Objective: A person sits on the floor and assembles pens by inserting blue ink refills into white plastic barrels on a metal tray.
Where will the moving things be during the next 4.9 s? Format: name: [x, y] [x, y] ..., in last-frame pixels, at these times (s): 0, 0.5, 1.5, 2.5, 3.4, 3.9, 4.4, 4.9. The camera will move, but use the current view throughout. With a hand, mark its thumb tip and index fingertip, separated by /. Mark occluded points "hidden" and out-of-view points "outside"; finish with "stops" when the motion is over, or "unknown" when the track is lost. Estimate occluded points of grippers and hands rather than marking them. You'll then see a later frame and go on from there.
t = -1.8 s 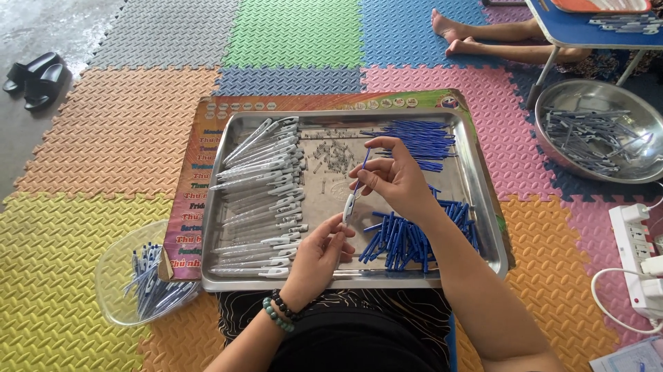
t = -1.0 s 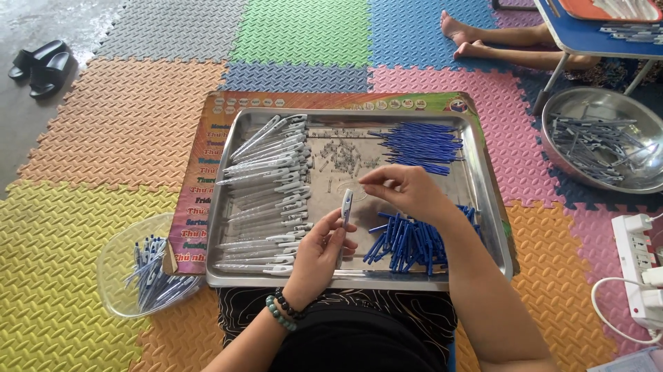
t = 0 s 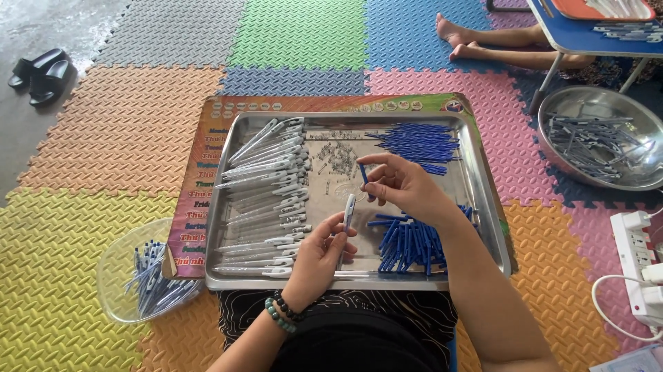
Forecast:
white pen barrel: [347, 219] [349, 220] [352, 220] [350, 220] [345, 220] [140, 222] hidden hidden
blue pen plunger: [364, 175] [368, 185] [365, 192] [359, 191] [352, 193] [153, 199] hidden hidden
left hand: [342, 234]/[345, 213] [342, 236]/[346, 214] [343, 236]/[349, 213] [343, 235]/[351, 214] [341, 242]/[345, 218] [132, 237]/[132, 227] [240, 221]/[249, 208] [254, 216]/[264, 208]
right hand: [370, 189]/[362, 160] [372, 185]/[368, 181] [370, 179]/[367, 173] [365, 185]/[357, 180] [363, 186]/[353, 175] [353, 210]/[349, 205] [412, 169]/[410, 166] [369, 184]/[367, 181]

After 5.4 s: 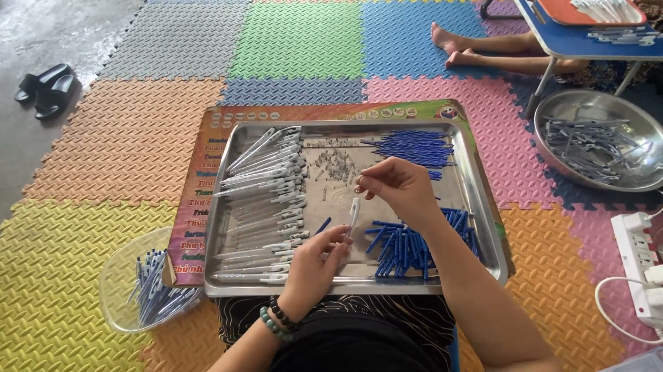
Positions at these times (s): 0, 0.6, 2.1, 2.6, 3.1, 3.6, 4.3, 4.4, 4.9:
white pen barrel: [352, 220] [344, 220] [346, 220] [351, 221] [348, 221] [319, 210] [350, 221] stops
thin blue ink refill: hidden hidden [386, 163] [368, 175] [358, 182] hidden hidden hidden hidden
blue pen plunger: hidden hidden hidden hidden hidden [339, 231] [363, 177] stops
left hand: [345, 251]/[349, 228] [340, 247]/[343, 227] [341, 248]/[346, 228] [342, 248]/[350, 229] [341, 248]/[347, 228] [318, 232]/[318, 210] [342, 248]/[347, 225] stops
right hand: [363, 185]/[365, 178] [382, 176]/[378, 167] [386, 166]/[382, 163] [367, 183]/[371, 141] [358, 192]/[359, 165] [339, 228]/[337, 220] [366, 180]/[364, 157] stops

